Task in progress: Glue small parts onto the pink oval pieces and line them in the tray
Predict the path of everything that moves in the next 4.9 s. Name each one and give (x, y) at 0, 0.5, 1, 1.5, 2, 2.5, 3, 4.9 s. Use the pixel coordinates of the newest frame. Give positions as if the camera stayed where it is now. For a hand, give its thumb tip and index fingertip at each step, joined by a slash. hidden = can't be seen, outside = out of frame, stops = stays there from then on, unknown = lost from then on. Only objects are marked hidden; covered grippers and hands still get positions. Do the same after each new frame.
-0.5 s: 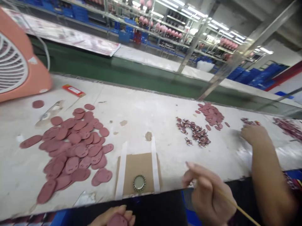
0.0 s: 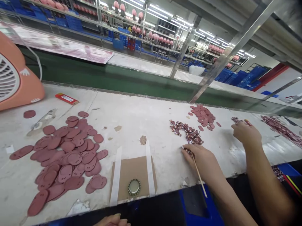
wooden glue stick with purple needle tip: (198, 172) (162, 221) outside outside outside outside outside (140, 216)
small maroon and white figurine: (187, 151) (138, 224) outside outside outside outside outside outside
right hand: (180, 150)/(182, 149) outside/(136, 219) outside outside outside outside outside (133, 218)/(119, 210)

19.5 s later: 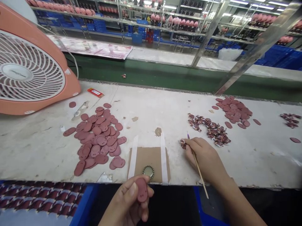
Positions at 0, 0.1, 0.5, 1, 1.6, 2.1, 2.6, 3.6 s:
wooden glue stick with purple needle tip: (198, 167) (200, 167) (217, 183) (180, 220) (175, 225) outside (170, 225) outside
pink oval piece: hidden hidden (144, 195) (141, 221) (137, 223) (139, 220) (141, 214) (142, 213)
small maroon and white figurine: (183, 144) (182, 144) (182, 152) (154, 215) (148, 218) (145, 220) (144, 217) (143, 218)
right hand: (188, 146)/(182, 143) (186, 145)/(182, 142) (186, 157)/(182, 155) (159, 221)/(146, 212) (155, 224)/(144, 219) (154, 225)/(142, 219) (151, 222)/(141, 218) (150, 219)/(140, 221)

